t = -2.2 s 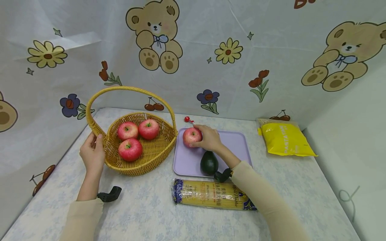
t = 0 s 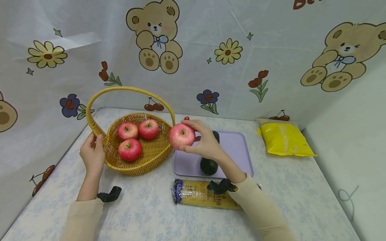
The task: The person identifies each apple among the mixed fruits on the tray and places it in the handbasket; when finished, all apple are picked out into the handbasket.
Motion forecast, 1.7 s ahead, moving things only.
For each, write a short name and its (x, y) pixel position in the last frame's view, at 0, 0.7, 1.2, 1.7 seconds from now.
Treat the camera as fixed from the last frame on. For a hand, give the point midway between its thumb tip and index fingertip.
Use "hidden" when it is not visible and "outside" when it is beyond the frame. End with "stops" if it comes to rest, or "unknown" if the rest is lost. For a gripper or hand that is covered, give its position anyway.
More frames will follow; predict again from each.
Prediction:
pinkish red apple: (182, 137) (153, 138) (150, 141) (149, 144)
right hand: (183, 135) (151, 135) (150, 139) (149, 142)

